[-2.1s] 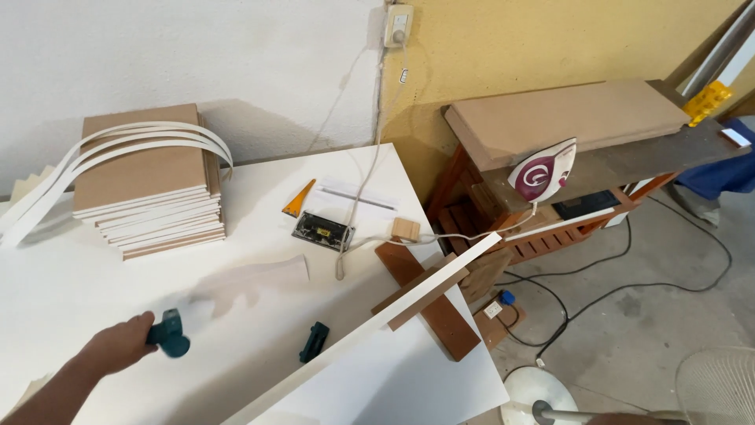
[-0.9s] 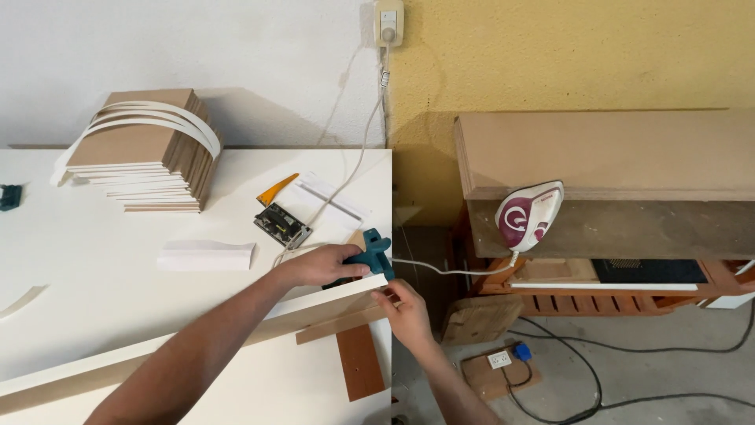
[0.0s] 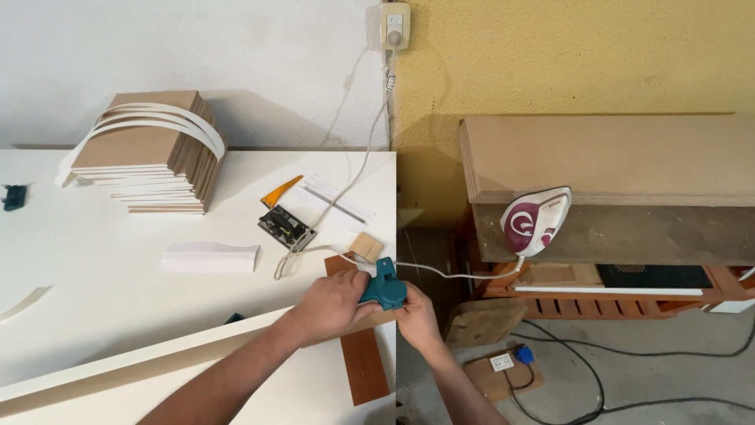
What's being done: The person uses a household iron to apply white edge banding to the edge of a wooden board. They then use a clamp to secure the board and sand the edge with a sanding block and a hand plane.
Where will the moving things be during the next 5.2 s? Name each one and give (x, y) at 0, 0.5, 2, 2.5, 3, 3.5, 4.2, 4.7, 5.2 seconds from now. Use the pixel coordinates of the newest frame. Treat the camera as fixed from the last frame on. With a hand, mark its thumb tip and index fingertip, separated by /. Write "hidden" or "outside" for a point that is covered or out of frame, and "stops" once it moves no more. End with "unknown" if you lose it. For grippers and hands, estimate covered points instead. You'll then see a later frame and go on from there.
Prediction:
teal edge banding end cutter with round knob: (383, 287) (385, 291) outside outside outside outside outside outside outside
left hand: (376, 306)/(364, 285) (355, 293)/(358, 293) outside outside outside outside outside outside outside
right hand: (393, 297)/(389, 299) (409, 279)/(392, 283) outside outside outside outside outside outside outside

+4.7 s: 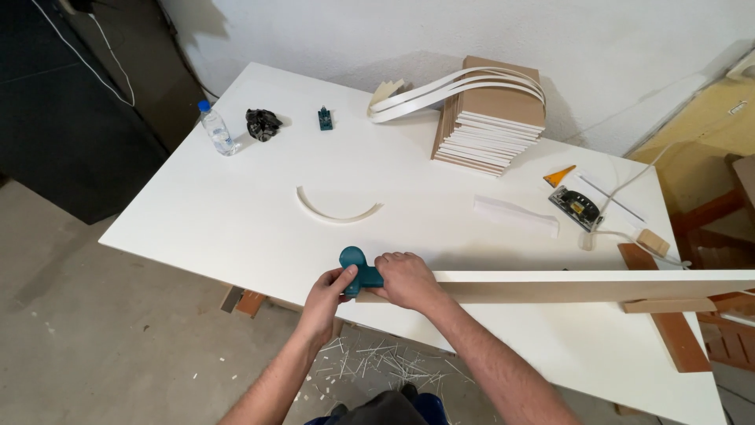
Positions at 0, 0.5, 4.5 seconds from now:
teal edge banding end cutter with round knob: (359, 272) (357, 270) (668, 213)
left hand: (358, 262)/(349, 271) (362, 247)/(348, 260) (624, 361)/(617, 355)
right hand: (370, 288)/(379, 268) (370, 284)/(380, 270) (669, 227)/(666, 220)

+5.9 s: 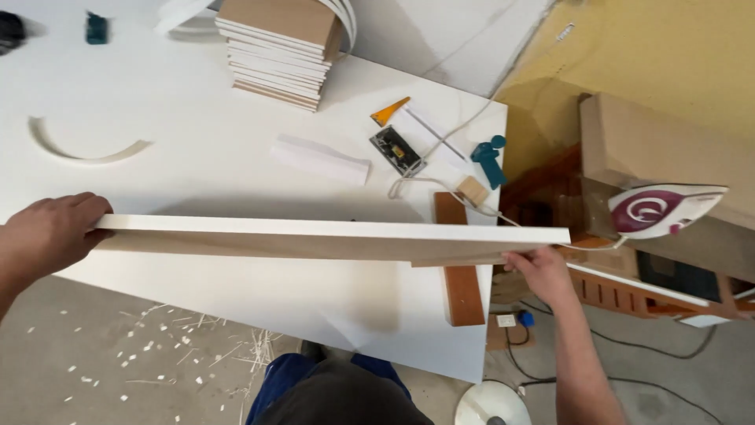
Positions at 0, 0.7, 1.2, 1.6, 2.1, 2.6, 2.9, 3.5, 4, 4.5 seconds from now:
long wooden board with white edge banding: (330, 238) (169, 249) (165, 267) (155, 273) (163, 269) (169, 263) (207, 265) stops
small teal rectangular edge trimmer: (337, 227) (337, 227) (337, 227) (337, 227) (337, 227) (337, 227) (334, 224) (269, 258) outside outside
left hand: (105, 231)/(100, 220) (28, 239)/(44, 222) (86, 285)/(99, 276) (101, 311)/(125, 300) (131, 313)/(154, 289) (141, 322)/(149, 284) (151, 334)/(152, 281) (108, 257)/(134, 222) (101, 259)/(134, 224) (92, 256)/(128, 225)
right hand: (508, 254)/(508, 265) (399, 312)/(395, 298) (365, 356)/(377, 343) (304, 366)/(316, 368) (308, 341)/(320, 350) (290, 344)/(285, 354) (351, 231)/(339, 208) (272, 261)/(304, 245) outside outside

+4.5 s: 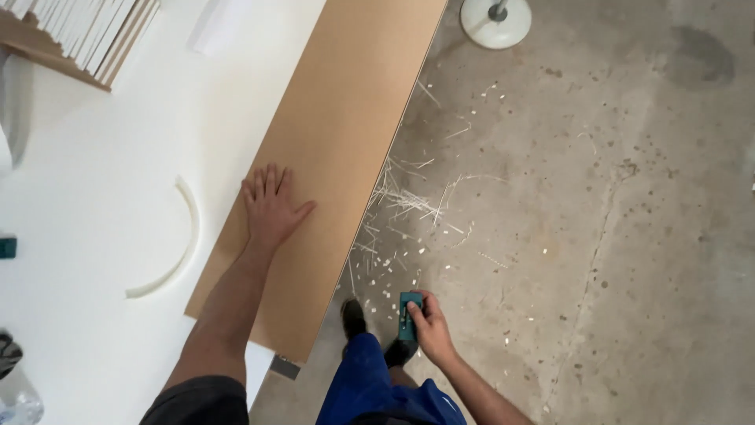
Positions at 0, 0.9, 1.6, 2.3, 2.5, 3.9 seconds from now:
small teal rectangular edge trimmer: (409, 315) (310, 370) (344, 293) (399, 154) (408, 127) outside
left hand: (313, 203)/(286, 169) (317, 214)/(289, 176) (320, 213)/(291, 176) (318, 210)/(293, 172) (318, 211)/(292, 171) (371, 52)/(337, 24)
right hand: (411, 304)/(410, 295) (317, 357)/(324, 343) (350, 282)/(357, 272) (402, 143)/(406, 143) (412, 117)/(414, 118) outside

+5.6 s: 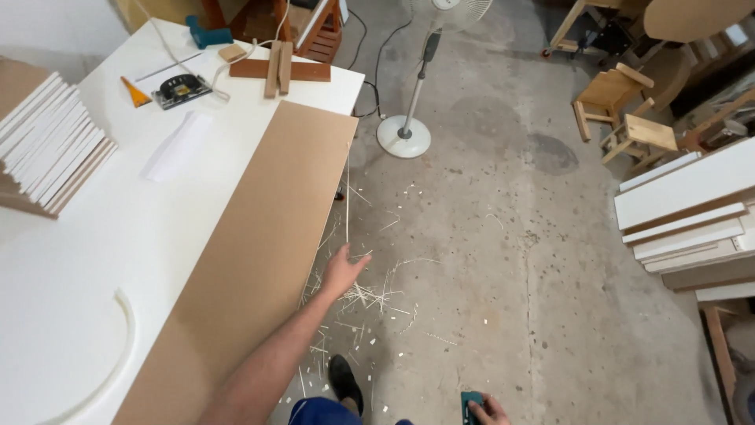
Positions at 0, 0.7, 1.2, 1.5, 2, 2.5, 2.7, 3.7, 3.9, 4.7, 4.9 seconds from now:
small teal rectangular edge trimmer: (473, 408) outside outside outside (298, 345) (317, 281) (314, 284) (347, 192) (356, 150) (401, 116) (405, 117)
left hand: (369, 257)/(347, 244) (247, 339)/(225, 312) (252, 343)/(228, 314) (252, 344)/(229, 314) (254, 345)/(233, 312) (252, 347)/(235, 312) (249, 324)/(236, 303) (290, 191)/(263, 176) (288, 195)/(264, 177) (286, 188)/(266, 173) (315, 170)/(312, 164)
right hand: (471, 400)/(471, 399) outside outside outside (296, 334)/(305, 331) (313, 269)/(320, 273) (316, 268)/(322, 269) (347, 181)/(353, 188) (357, 139)/(359, 147) (403, 112)/(406, 107) (406, 118)/(407, 109)

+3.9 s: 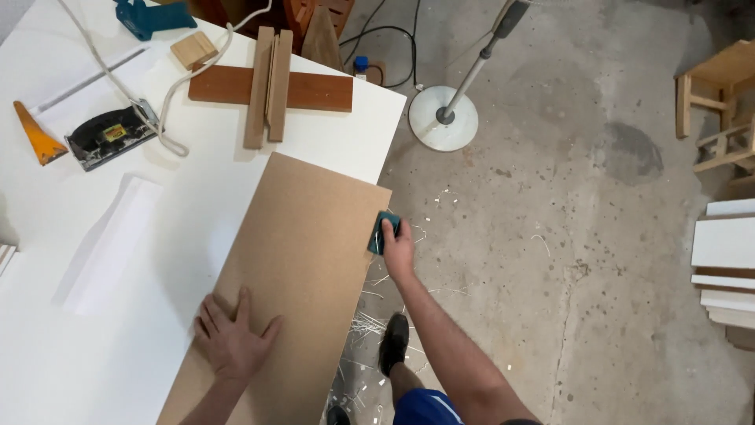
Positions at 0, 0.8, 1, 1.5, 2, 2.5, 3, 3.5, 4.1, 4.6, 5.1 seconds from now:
small teal rectangular edge trimmer: (383, 234) (460, 197) (471, 231) (522, 278) outside outside outside outside outside (326, 408) (324, 416)
left hand: (279, 319)/(245, 289) (275, 315)/(246, 293) (318, 301)/(314, 292) (456, 264)/(456, 272) (303, 345)/(301, 324) outside outside outside outside outside outside/(211, 417)
right hand: (386, 221)/(389, 225) (464, 195)/(469, 179) (472, 236)/(476, 214) (524, 281)/(531, 257) outside/(500, 416) outside outside outside outside (326, 402)/(336, 392) (328, 408)/(335, 395)

